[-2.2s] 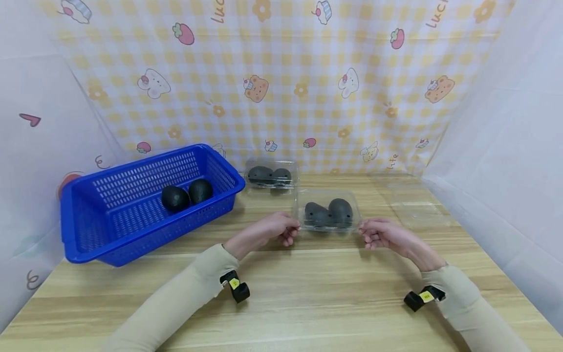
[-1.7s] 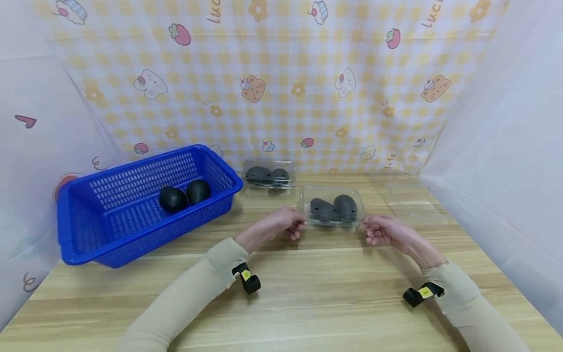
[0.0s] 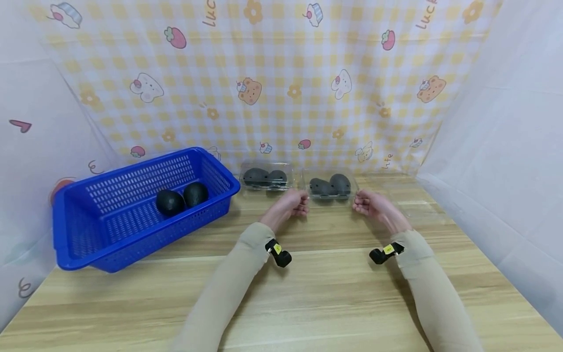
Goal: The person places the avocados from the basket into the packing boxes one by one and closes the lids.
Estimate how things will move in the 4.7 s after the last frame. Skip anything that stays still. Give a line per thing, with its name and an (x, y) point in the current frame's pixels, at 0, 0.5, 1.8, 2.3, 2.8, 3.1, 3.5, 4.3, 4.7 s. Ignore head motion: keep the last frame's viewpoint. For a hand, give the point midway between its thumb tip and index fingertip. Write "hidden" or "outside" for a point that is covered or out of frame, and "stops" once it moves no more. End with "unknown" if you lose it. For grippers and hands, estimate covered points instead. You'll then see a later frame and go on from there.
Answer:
left hand: (306, 200) (306, 196) (307, 191) (311, 192) (318, 194) (325, 196) (332, 198) (343, 203) (348, 207)
right hand: (355, 195) (353, 190) (351, 189) (351, 186) (356, 183) (360, 182) (369, 179) (412, 183) (440, 190)

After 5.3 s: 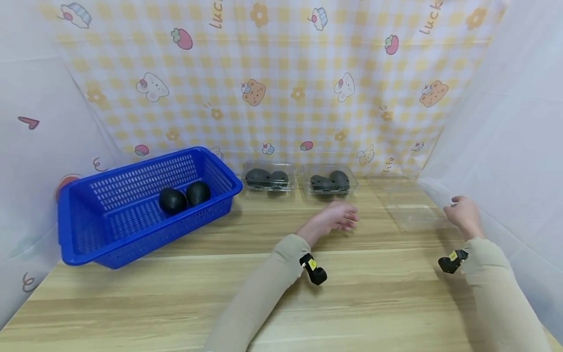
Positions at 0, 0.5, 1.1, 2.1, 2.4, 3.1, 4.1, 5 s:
open clear plastic clamshell box: (411, 205) (410, 205) (400, 207) (392, 215) (390, 217) (387, 228) (386, 243) (367, 245)
left hand: (357, 212) (361, 214) (371, 216) (362, 215) (361, 219) (359, 232) (356, 248) (337, 253)
right hand: (453, 205) (447, 208) (438, 215) (423, 223) (422, 224) (425, 240) (427, 254) (410, 255)

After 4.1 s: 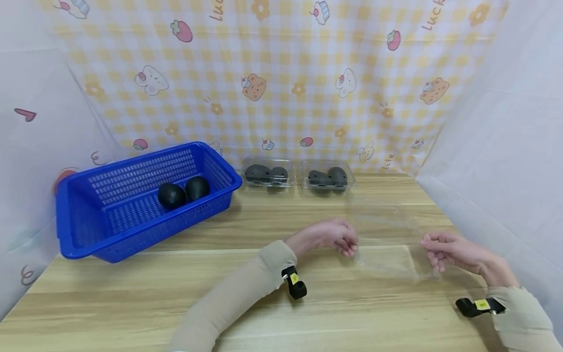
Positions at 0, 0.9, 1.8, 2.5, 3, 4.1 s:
open clear plastic clamshell box: (385, 240) (367, 242) (343, 241) (324, 239) (313, 237) (297, 236)
left hand: (355, 245) (336, 250) (311, 249) (291, 247) (279, 246) (261, 245)
right hand: (426, 251) (409, 252) (383, 247) (362, 242) (350, 241) (333, 239)

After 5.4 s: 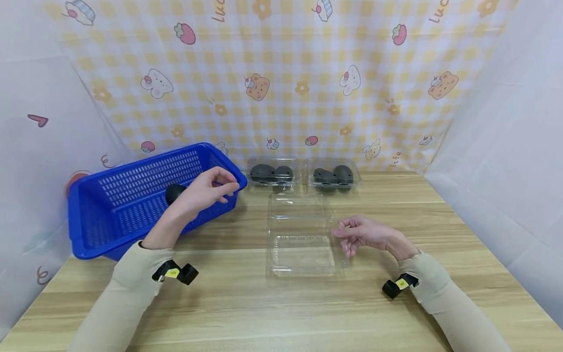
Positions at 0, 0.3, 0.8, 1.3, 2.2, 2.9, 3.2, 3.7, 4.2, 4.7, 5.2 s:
dark avocado: (203, 190) (203, 190) (203, 190) (203, 190) (210, 191) (211, 193) (211, 193) (214, 190) (213, 187) (213, 181) (218, 177)
left hand: (232, 184) (222, 171) (209, 167) (205, 172) (206, 186) (210, 195) (209, 195) (213, 187) (212, 184) (215, 177) (220, 169)

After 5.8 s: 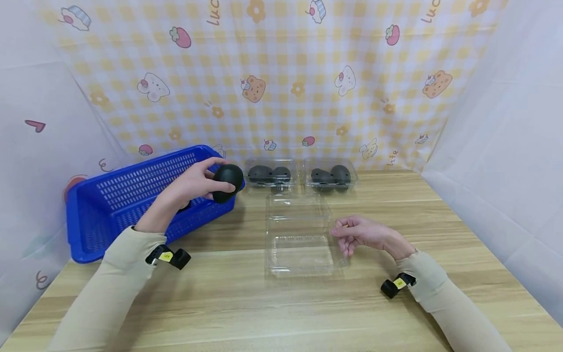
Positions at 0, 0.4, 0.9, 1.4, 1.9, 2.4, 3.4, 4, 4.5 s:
dark avocado: (227, 182) (234, 186) (256, 201) (272, 216) (283, 225) (294, 234) (310, 246) (319, 247) (319, 247)
left hand: (228, 175) (235, 180) (257, 194) (274, 209) (285, 218) (295, 228) (311, 243) stops

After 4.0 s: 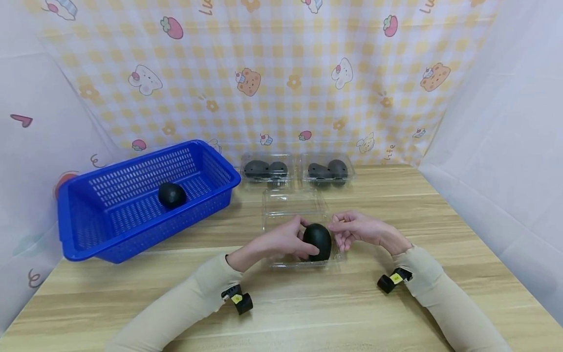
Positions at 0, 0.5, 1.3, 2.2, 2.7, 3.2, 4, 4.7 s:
left hand: (310, 241) (309, 241) (302, 235) (295, 220) (281, 199) (260, 179) (223, 162) (195, 162)

